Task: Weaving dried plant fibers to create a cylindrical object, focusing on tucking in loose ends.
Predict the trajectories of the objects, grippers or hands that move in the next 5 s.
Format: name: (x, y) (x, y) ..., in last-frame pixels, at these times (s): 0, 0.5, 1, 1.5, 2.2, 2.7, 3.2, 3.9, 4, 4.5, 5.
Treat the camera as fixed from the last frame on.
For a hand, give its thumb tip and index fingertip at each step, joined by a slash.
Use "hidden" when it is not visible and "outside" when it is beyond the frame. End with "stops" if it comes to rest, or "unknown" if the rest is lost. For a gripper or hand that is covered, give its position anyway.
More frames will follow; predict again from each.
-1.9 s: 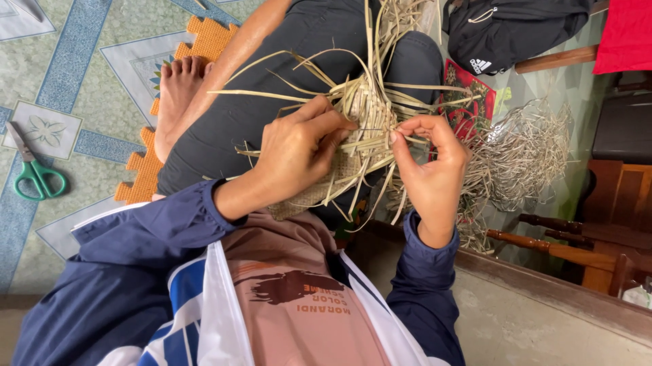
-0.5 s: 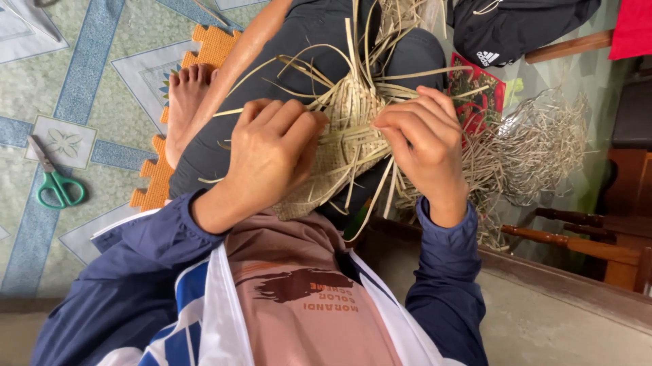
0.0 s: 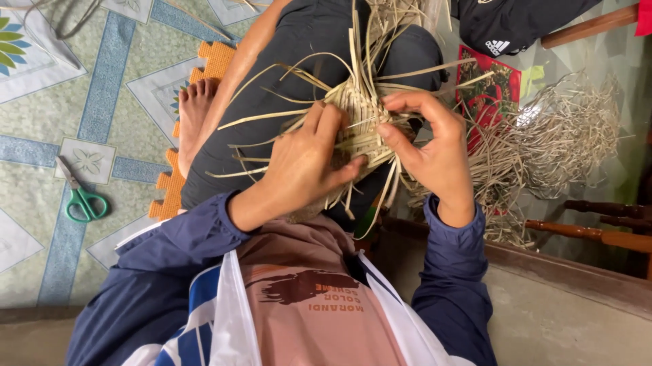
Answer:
woven straw cylinder: (348, 144) (343, 146) (334, 155) (327, 159) (320, 159) (319, 161) (319, 161) (317, 154) (317, 153) (321, 157) (329, 166)
thin metal weaving tool with pink handle: hidden (361, 148) (346, 129) hidden hidden hidden hidden hidden hidden hidden (376, 120)
left hand: (359, 162)/(339, 128) (344, 154)/(364, 141) (356, 141)/(353, 133) (339, 142)/(338, 142) (269, 143)/(272, 145) (274, 143)/(273, 145) (261, 141)/(267, 140) (328, 174)/(314, 169) (336, 155)/(325, 148) (386, 161)/(375, 138) (385, 126)/(384, 105)
right hand: (376, 123)/(386, 106) (381, 123)/(398, 81) (366, 126)/(402, 92) (363, 136)/(374, 110) (370, 136)/(372, 120) (375, 138)/(373, 125) (372, 133)/(378, 105) (362, 120)/(370, 103) (363, 119)/(370, 101) (370, 125)/(384, 115) (408, 109)/(415, 110)

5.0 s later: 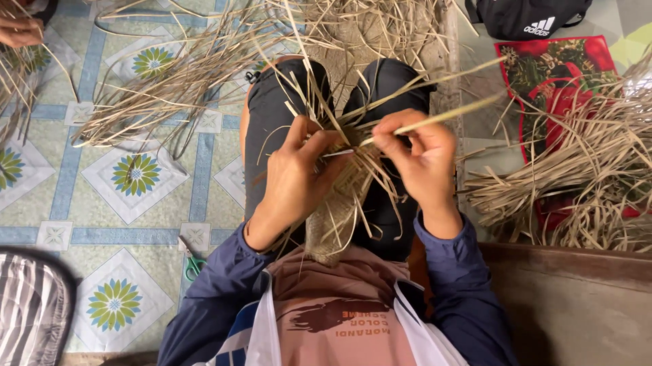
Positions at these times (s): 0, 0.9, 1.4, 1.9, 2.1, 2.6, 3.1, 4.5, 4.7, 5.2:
green-handled scissors: (192, 260) (194, 240) (186, 238) (179, 236) (180, 239) (203, 233) (288, 154) (226, 203) stops
left hand: (349, 156)/(339, 140) (185, 236)/(184, 239) (190, 243)/(175, 243) (188, 246)/(175, 245) (192, 245)/(178, 244) (213, 231)/(204, 226) (297, 171)/(286, 130) (230, 184)/(228, 184) (311, 240)/(310, 219) (327, 178)/(335, 169)
right hand: (375, 135)/(381, 133) (411, 81)/(400, 83) (434, 39)/(437, 25) (343, 110)/(343, 102) (333, 120)/(330, 110) (331, 130)/(328, 122) (315, 148)/(310, 153) (333, 258)/(333, 248) (309, 247)/(323, 229) (362, 148)/(367, 138)

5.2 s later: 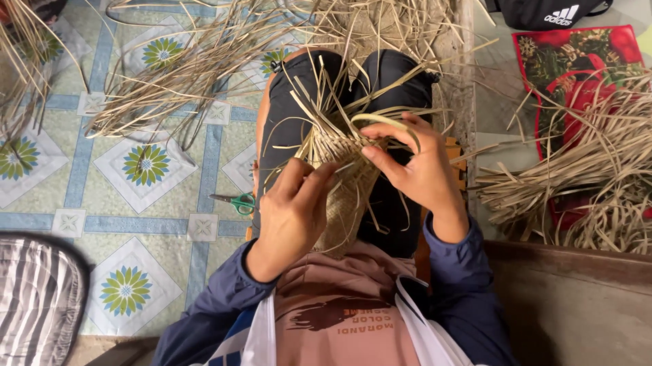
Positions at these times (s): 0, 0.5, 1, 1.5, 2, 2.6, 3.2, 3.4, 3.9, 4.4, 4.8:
woven straw cylinder: (342, 187) (340, 193) (334, 192) (329, 192) (326, 192) (325, 192) stops
left hand: (328, 175)/(336, 166) (318, 175)/(337, 163) (305, 182)/(331, 169) (311, 177)/(334, 166) (314, 171)/(332, 167) (314, 169)/(325, 163) (309, 172)/(327, 164) (311, 172)/(328, 163) (309, 173)/(327, 163) (313, 174)/(331, 170) (317, 173)/(333, 168)
right hand: (364, 144)/(369, 133) (358, 153)/(356, 137) (351, 160)/(349, 143) (348, 160)/(350, 143) (348, 158)/(354, 146) (349, 153)/(336, 151) (354, 155)/(340, 151) (358, 156)/(343, 153) (346, 151)/(345, 133) (352, 152)/(354, 122) (350, 152)/(352, 127)

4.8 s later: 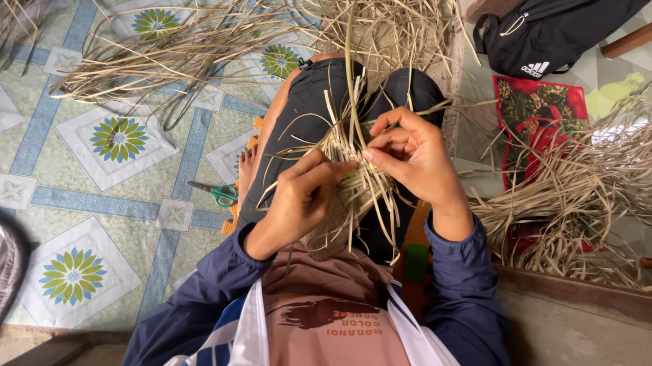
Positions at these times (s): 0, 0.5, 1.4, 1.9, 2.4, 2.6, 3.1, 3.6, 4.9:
thin metal weaving tool with pink handle: hidden hidden hidden hidden hidden hidden (325, 150) (323, 153) (356, 170)
left hand: (338, 172)/(355, 168) (354, 163)/(360, 157) (361, 158)/(364, 155) (359, 159)/(366, 155) (357, 159)/(365, 155) (354, 158)/(365, 154) (355, 145)/(369, 138) (355, 153)/(375, 146) (354, 150)/(379, 147)
right hand: (367, 156)/(373, 132) (367, 125)/(369, 119) (450, 148)/(448, 151) (451, 144)/(447, 145) (443, 141)/(442, 139) (440, 137)/(437, 135) (435, 134)/(429, 132) (403, 151)/(398, 146) (390, 146)/(390, 145)

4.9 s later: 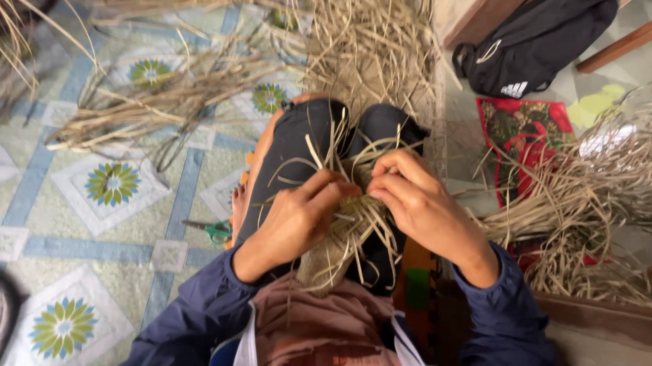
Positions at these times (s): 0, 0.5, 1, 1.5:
thin metal weaving tool with pink handle: (338, 216) (322, 217) (308, 219) (325, 209)
left hand: (336, 196)/(360, 193) (349, 191)/(361, 187) (346, 201)/(337, 191) (338, 211)/(332, 206)
right hand: (371, 189)/(371, 188) (372, 189)/(375, 188) (359, 190)/(356, 187) (384, 185)/(400, 164)

